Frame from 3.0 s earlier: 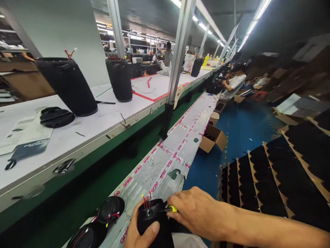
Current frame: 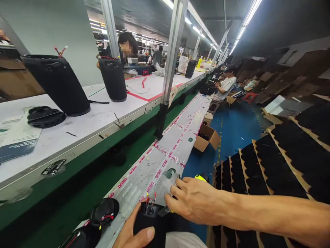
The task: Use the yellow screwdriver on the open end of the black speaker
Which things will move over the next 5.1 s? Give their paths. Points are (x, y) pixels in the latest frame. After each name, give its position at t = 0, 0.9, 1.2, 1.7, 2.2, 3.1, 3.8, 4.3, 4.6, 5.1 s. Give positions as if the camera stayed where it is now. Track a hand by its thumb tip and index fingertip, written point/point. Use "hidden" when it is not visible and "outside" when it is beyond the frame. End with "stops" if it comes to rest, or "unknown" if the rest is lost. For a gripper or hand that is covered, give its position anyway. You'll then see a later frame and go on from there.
black cylindrical speaker: hidden (151, 234) (152, 236) (148, 234) (145, 223) (150, 224) (152, 230) (152, 232) (152, 234) (152, 229)
yellow screwdriver: (184, 195) (184, 196) (185, 198) (168, 209) (172, 209) (177, 200) (170, 215) (169, 219) (168, 220) (165, 211)
right hand: (176, 201)/(176, 201) (177, 202)/(176, 204) (179, 203)/(177, 207) (168, 202)/(170, 203) (167, 219)/(166, 202) (171, 205)/(170, 204) (164, 220)/(169, 213) (165, 221)/(171, 217) (163, 224)/(171, 216) (160, 222)/(169, 209)

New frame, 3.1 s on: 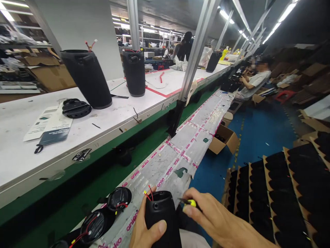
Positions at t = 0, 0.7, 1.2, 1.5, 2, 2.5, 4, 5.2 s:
black cylindrical speaker: (163, 221) (164, 228) (165, 230) (165, 231) (164, 226) (166, 230) (162, 233) (159, 232)
yellow screwdriver: (191, 203) (183, 217) (183, 221) (181, 222) (178, 211) (181, 217) (177, 214) (177, 214)
left hand: (162, 219)/(152, 189) (166, 226)/(155, 192) (168, 228)/(153, 194) (170, 230)/(153, 196) (165, 221)/(152, 192) (170, 228)/(155, 193) (169, 220)/(151, 192) (153, 215)/(146, 194)
right hand: (185, 207)/(183, 205) (176, 220)/(183, 215) (178, 221)/(185, 219) (176, 225)/(185, 218) (173, 221)/(182, 210) (177, 222)/(184, 214) (176, 219)/(181, 212) (175, 220)/(183, 217)

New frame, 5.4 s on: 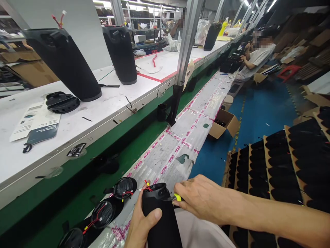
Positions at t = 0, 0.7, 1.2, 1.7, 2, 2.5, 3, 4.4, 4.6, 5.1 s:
black cylindrical speaker: (161, 217) (163, 219) (161, 218) (160, 217) (160, 220) (160, 220) (161, 221) hidden (159, 224) (158, 226)
yellow screwdriver: (177, 198) (180, 199) (175, 200) (176, 198) (172, 201) (172, 202) (171, 203) (167, 205) (170, 201) (165, 206)
left hand: (158, 204)/(147, 184) (165, 207)/(151, 186) (161, 210)/(150, 184) (153, 205)/(145, 182) (154, 203)/(142, 185) stops
right hand: (176, 203)/(183, 199) (183, 198)/(185, 198) (174, 203)/(179, 195) (173, 202)/(179, 198) (171, 205)/(176, 204) (172, 206)/(177, 204) (171, 207)/(177, 205) (164, 208)/(170, 207) (168, 206)/(175, 204) (164, 211)/(170, 205)

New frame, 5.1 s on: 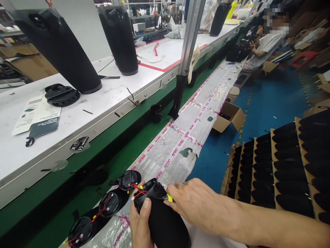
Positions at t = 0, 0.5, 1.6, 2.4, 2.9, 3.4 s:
black cylindrical speaker: (163, 216) (162, 217) (157, 215) (156, 219) (158, 220) hidden
left hand: (147, 194)/(140, 182) (154, 197)/(137, 184) (138, 189)/(139, 184) (139, 193)/(145, 182) (146, 196)/(141, 184) unknown
right hand: (169, 203)/(175, 197) (170, 204)/(175, 200) (171, 204)/(179, 205) (169, 196)/(172, 196) (183, 195)/(178, 203) (165, 200)/(169, 195)

